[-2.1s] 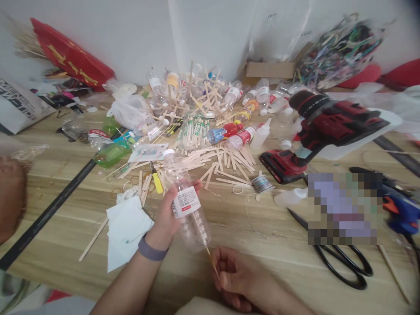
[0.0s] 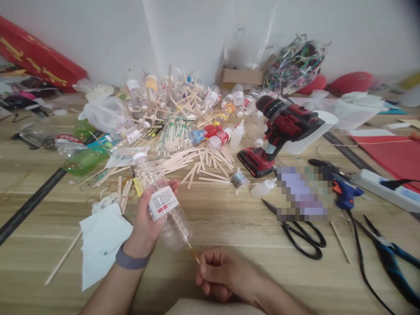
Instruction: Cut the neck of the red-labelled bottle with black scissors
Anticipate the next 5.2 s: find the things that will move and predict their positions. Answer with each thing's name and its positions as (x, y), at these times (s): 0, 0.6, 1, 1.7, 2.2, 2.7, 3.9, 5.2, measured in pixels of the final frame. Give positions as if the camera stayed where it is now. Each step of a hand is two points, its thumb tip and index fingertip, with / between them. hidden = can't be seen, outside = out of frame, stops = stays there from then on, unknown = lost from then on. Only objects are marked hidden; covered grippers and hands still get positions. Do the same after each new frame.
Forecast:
clear white-labelled bottle with wooden stick: (162, 202) (163, 202) (163, 203) (168, 203) (170, 207) (169, 213) (200, 221) (126, 62)
left hand: (149, 186)/(167, 181) (149, 186)/(166, 182) (150, 186)/(166, 181) (157, 187)/(162, 180) (157, 181)/(165, 183) (153, 183)/(164, 182) (135, 208)/(126, 199) (106, 87)/(98, 82)
right hand: (197, 267)/(202, 282) (202, 276)/(203, 279) (197, 275)/(205, 275) (198, 252)/(198, 269) (191, 261)/(208, 282) (186, 285)/(190, 279) (243, 277)/(224, 225) unknown

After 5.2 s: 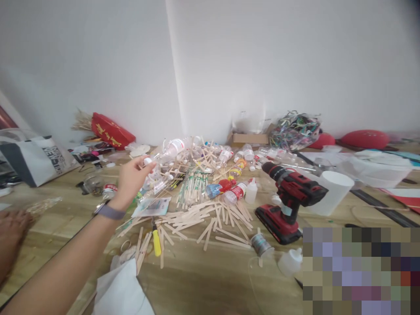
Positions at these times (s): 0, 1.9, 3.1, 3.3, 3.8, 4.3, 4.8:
clear white-labelled bottle with wooden stick: (171, 151) (186, 142) stops
red-and-blue-labelled bottle: (218, 188) (218, 188) (209, 205) (208, 268) outside outside outside
red bottle cap: (234, 183) (234, 183) (223, 179) (233, 238) outside outside outside
left hand: (156, 162)/(150, 157) (190, 151)/(188, 147) (214, 213)/(217, 197) (221, 297)/(217, 249) outside/(230, 305) outside outside

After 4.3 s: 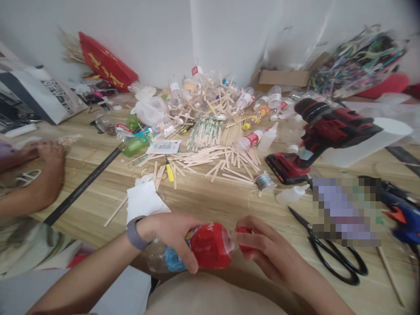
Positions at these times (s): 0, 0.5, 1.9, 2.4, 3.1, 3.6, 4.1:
red-and-blue-labelled bottle: (194, 249) (195, 233) hidden (217, 217) (237, 219) (208, 223) (89, 189)
red bottle cap: (244, 240) (236, 222) (235, 203) hidden hidden (227, 209) (227, 209)
white paper tissues: (144, 204) (144, 204) (144, 204) (144, 204) (154, 220) (167, 241) (167, 241)
left hand: (198, 285)/(214, 249) (206, 261)/(213, 227) unknown
right hand: (245, 247)/(231, 238) (237, 221)/(233, 222) (235, 211)/(234, 210) (211, 258)/(213, 216) (220, 251)/(221, 232) (200, 270)/(197, 225) (211, 251)/(204, 232)

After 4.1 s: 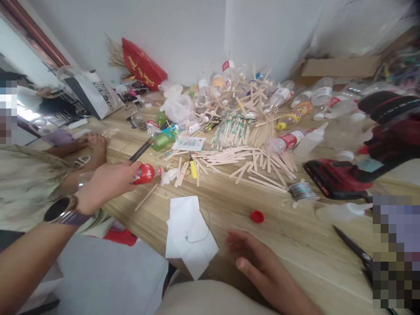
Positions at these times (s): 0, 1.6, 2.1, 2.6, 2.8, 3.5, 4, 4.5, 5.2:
red-and-blue-labelled bottle: (126, 177) (137, 154) (134, 158) (191, 167) (217, 171) stops
red bottle cap: (257, 216) (258, 216) (255, 219) (247, 225) (244, 228) (229, 222) (219, 223) (220, 225) (217, 224)
white paper tissues: (189, 235) (189, 235) (189, 235) (189, 235) (189, 235) (193, 237) (204, 250) (206, 253) (197, 240)
left hand: (140, 178)/(139, 170) (154, 157)/(155, 165) (141, 163)/(147, 158) unknown
right hand: (235, 257)/(227, 235) (255, 221)/(256, 210) (252, 221)/(251, 213) (244, 230)/(241, 216) (244, 233)/(240, 222) (228, 229)/(225, 217) (217, 231)/(216, 210) (218, 233)/(218, 217) (214, 233)/(221, 216)

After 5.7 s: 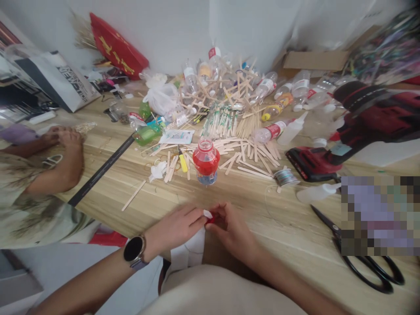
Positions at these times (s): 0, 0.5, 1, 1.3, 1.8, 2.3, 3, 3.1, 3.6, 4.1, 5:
red-and-blue-labelled bottle: (206, 163) (206, 163) (155, 162) (123, 191) (142, 189) (138, 191) (135, 187) (135, 189) (134, 177) (167, 186) (235, 207)
red bottle cap: (211, 218) (239, 203) (241, 206) (240, 206) (240, 207) (240, 207) (240, 207) (240, 207) (240, 207) (238, 204) (244, 193)
white paper tissues: (190, 248) (175, 230) (175, 230) (175, 230) (175, 230) (175, 230) (175, 230) (175, 230) (160, 210) (163, 208) (163, 208)
left hand: (197, 221)/(203, 219) (205, 187)/(187, 154) (166, 173)/(166, 151) (153, 190)/(162, 192) (169, 193)/(170, 194) (159, 193)/(170, 189) (161, 188)/(174, 184) (160, 188)/(173, 185) (156, 176)/(175, 171) unknown
right hand: (210, 224)/(212, 214) (239, 208)/(238, 202) (239, 210)/(236, 200) (237, 210)/(234, 200) (204, 225)/(191, 216) (192, 219)/(184, 209) (191, 218)/(184, 207) (190, 218)/(183, 207) (193, 206)/(185, 199) (238, 205)/(232, 202) (257, 202)/(250, 203)

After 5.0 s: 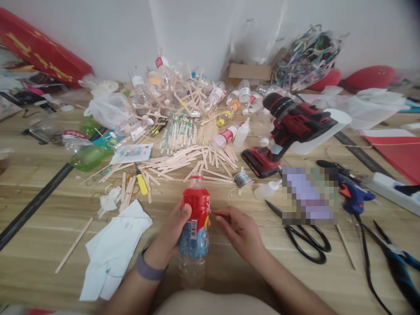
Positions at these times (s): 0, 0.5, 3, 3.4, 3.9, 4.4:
red-and-blue-labelled bottle: (195, 229) (188, 227) (183, 222) (184, 220) (182, 227) (188, 226)
black scissors: (301, 233) (301, 233) hidden (256, 206) (253, 203) (246, 208)
left hand: (190, 202)/(205, 207) (178, 196)/(197, 199) (166, 185)/(192, 196) (164, 187)/(192, 199) (169, 191)/(194, 194) (179, 195)/(199, 201)

